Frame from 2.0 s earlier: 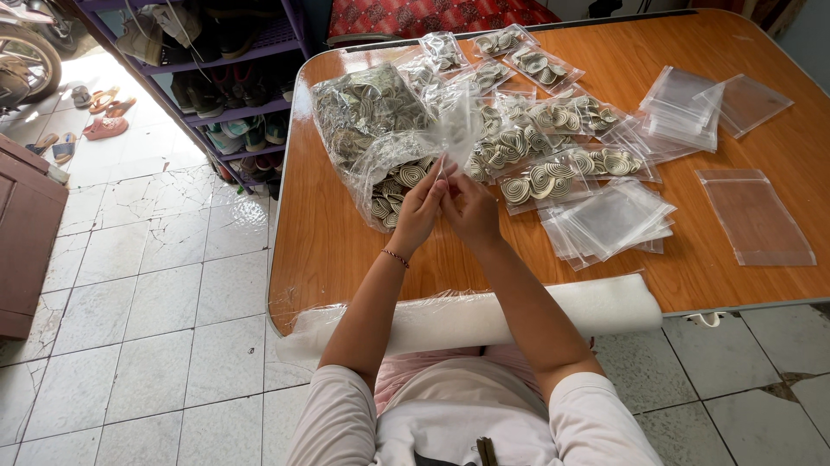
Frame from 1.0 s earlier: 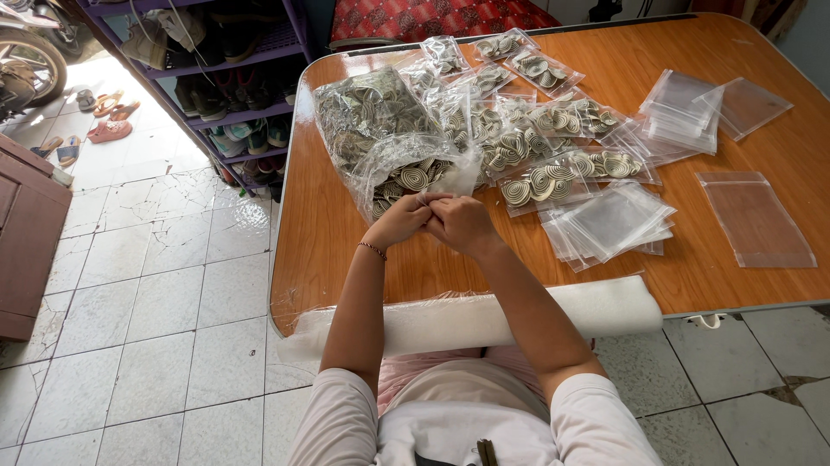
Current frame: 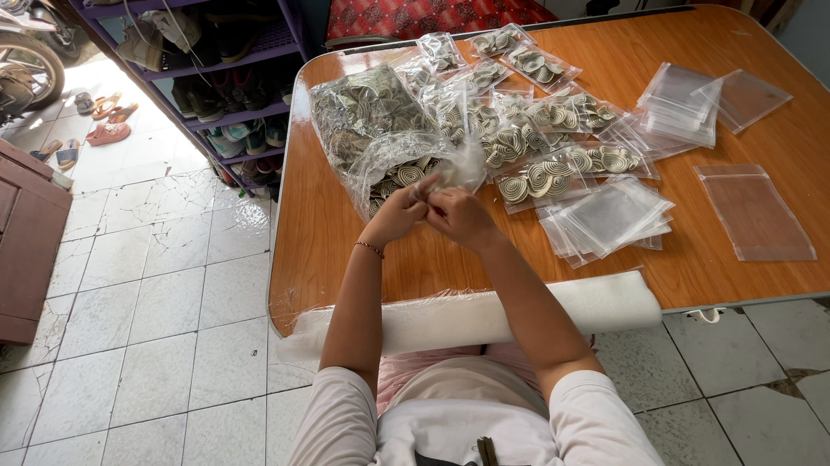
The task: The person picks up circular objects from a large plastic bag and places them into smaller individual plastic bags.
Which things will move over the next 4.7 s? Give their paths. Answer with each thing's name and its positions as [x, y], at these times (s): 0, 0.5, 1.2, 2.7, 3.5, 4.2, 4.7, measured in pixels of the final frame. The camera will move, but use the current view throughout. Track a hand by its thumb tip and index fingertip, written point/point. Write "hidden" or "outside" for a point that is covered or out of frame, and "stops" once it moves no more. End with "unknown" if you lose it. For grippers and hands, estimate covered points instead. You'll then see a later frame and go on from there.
small clear plastic bag: [456, 164] [452, 164] [457, 183] [451, 131] [400, 110] [401, 112] [396, 120]
left hand: [423, 212]/[440, 181] [434, 213]/[442, 171] [427, 227]/[445, 212] [431, 188]/[434, 154] [419, 178]/[413, 147] [423, 183]/[417, 148] [391, 170]/[401, 148]
right hand: [425, 208]/[434, 212] [433, 216]/[438, 214] [429, 229]/[437, 229] [437, 193]/[443, 202] [425, 194]/[419, 170] [420, 210]/[420, 169] [422, 205]/[420, 166]

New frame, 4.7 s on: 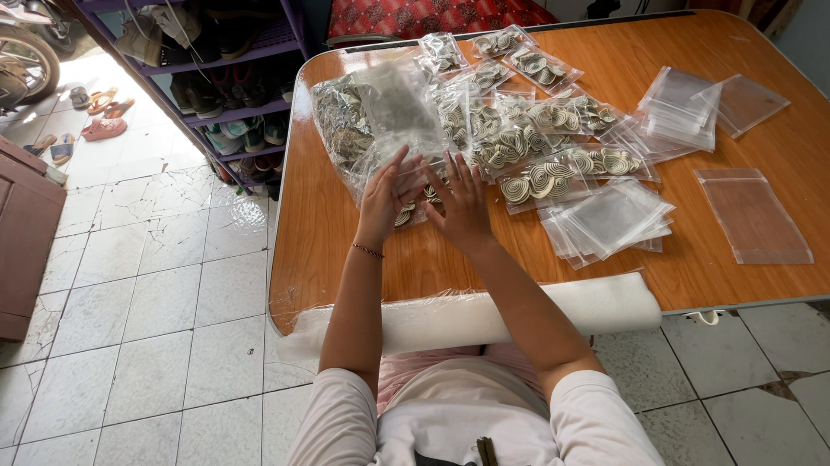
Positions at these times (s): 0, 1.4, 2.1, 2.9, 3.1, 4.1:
small clear plastic bag: [398, 119] [420, 141] [422, 149] [424, 159] [424, 161] [420, 147]
left hand: [393, 169]/[404, 147] [431, 186]/[434, 165] [434, 185]/[433, 187] stops
right hand: [423, 204]/[422, 165] [446, 178]/[446, 176] [453, 174]/[451, 173] [449, 176]/[455, 172] [452, 175]/[459, 174] [450, 176]/[451, 174]

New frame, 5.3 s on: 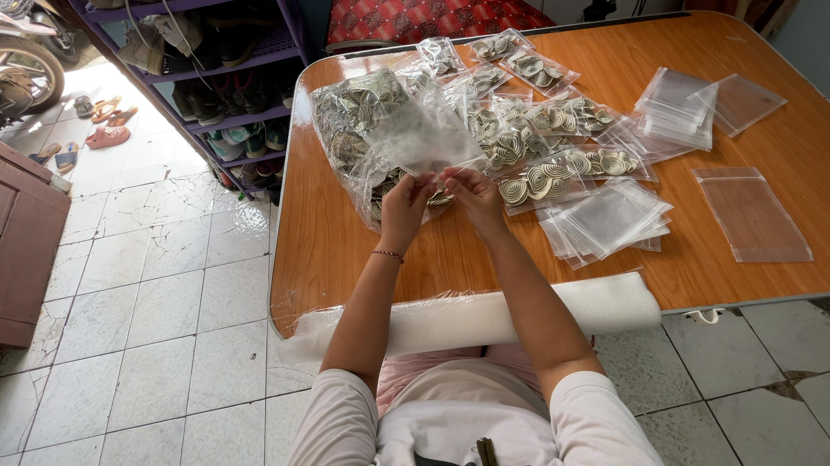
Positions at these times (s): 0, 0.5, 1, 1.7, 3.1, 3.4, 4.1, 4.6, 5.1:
small clear plastic bag: [427, 137] [427, 140] [419, 144] [415, 136] [412, 138] [426, 136] [429, 159] [426, 163] [423, 164]
left hand: [439, 186]/[430, 189] [432, 187]/[424, 190] [419, 183]/[424, 183] [420, 183]/[425, 168] [434, 192]/[435, 177] [391, 167]/[365, 142] [398, 169]/[385, 149] [394, 167]/[383, 161] [389, 167]/[380, 171]
right hand: [447, 180]/[447, 171] [449, 177]/[446, 179] [445, 181]/[441, 179] [451, 175]/[444, 172] [465, 168]/[464, 167] [488, 161]/[489, 159] [489, 166]/[490, 164] [487, 167]/[487, 164] [480, 169]/[473, 164]

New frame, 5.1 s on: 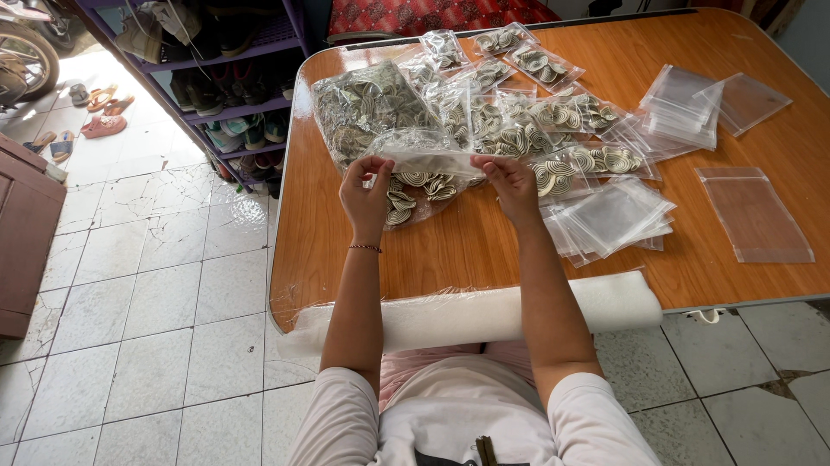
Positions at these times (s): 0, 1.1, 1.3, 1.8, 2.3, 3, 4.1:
small clear plastic bag: [428, 159] [425, 161] [425, 163] [430, 165] [432, 176] [435, 168] [421, 227]
left hand: [393, 162]/[384, 165] [390, 169]/[386, 164] [389, 167]/[385, 166] [370, 159]/[380, 161] [382, 174]/[385, 168] [401, 173]/[390, 161] [479, 258]/[465, 180]
right hand: [485, 165]/[478, 160] [487, 167]/[478, 169] [490, 167]/[478, 171] [498, 167]/[484, 170] [496, 170]/[486, 181] [499, 164]/[487, 176] [482, 173]/[453, 209]

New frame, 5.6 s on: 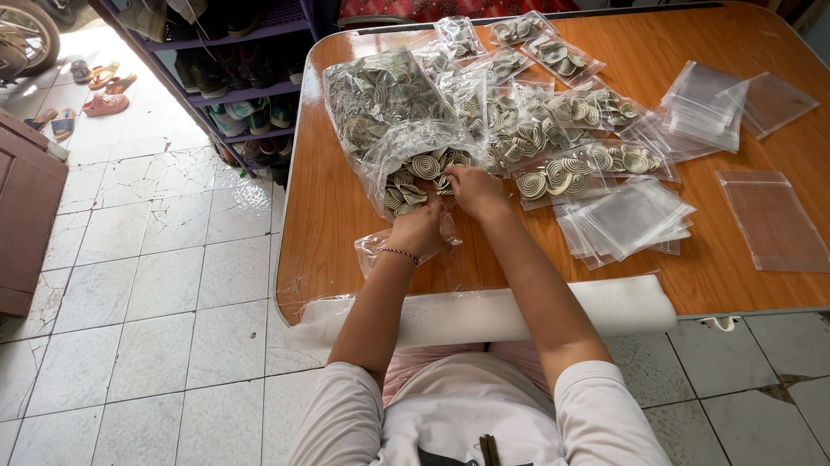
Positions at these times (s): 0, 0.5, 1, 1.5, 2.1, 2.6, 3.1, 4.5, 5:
small clear plastic bag: [406, 242] [412, 235] [408, 221] [409, 217] [417, 217] [402, 202] [403, 204] [399, 198] [407, 196]
round spiral-striped snack: hidden hidden hidden hidden hidden hidden hidden [458, 169] [429, 181]
left hand: [453, 254]/[438, 216] [461, 242]/[439, 205] [453, 220]/[431, 180] [454, 215]/[429, 171] [455, 206]/[422, 161] [413, 164]/[377, 135] [418, 165]/[378, 137] [454, 207]/[430, 154] [453, 206]/[430, 151]
right hand: [451, 177]/[446, 175] [460, 177]/[460, 169] [468, 163]/[473, 161] [465, 163]/[475, 164] [472, 162]/[468, 169] [459, 173]/[453, 162] [453, 186]/[447, 179] [473, 161]/[473, 163] [467, 159]/[461, 163]

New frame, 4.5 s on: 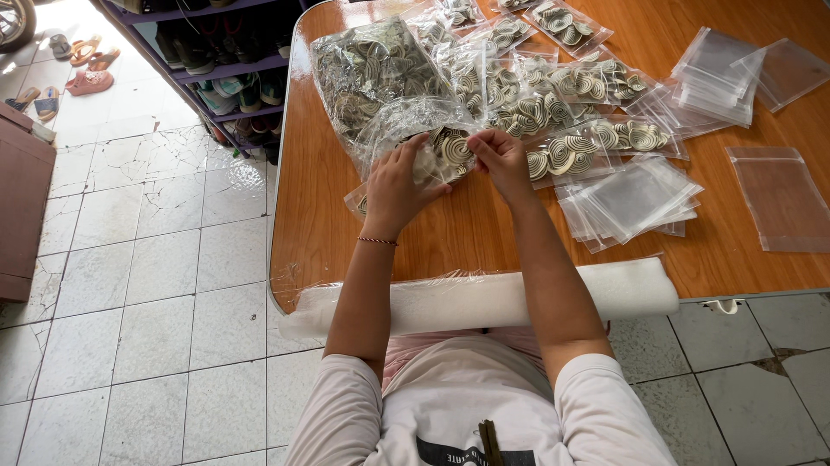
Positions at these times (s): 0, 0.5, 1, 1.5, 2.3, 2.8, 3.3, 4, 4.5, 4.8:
round spiral-striped snack: [455, 149] [425, 163] hidden hidden hidden hidden hidden hidden hidden hidden
left hand: [452, 190]/[426, 133] [450, 189]/[426, 130] [440, 164]/[394, 116] [434, 158]/[385, 115] [426, 155]/[377, 113] [428, 155]/[378, 114] [429, 156]/[380, 115] [432, 160]/[381, 114] [438, 167]/[390, 116] [444, 179]/[397, 110]
right hand: [471, 140]/[471, 143] [465, 139]/[459, 143] [466, 159]/[464, 151] [448, 165]/[442, 153] [442, 149]/[450, 138] [449, 151]/[444, 136] [448, 147]/[448, 134] [447, 140]/[443, 135] [455, 126]/[456, 119] [466, 123]/[475, 123]

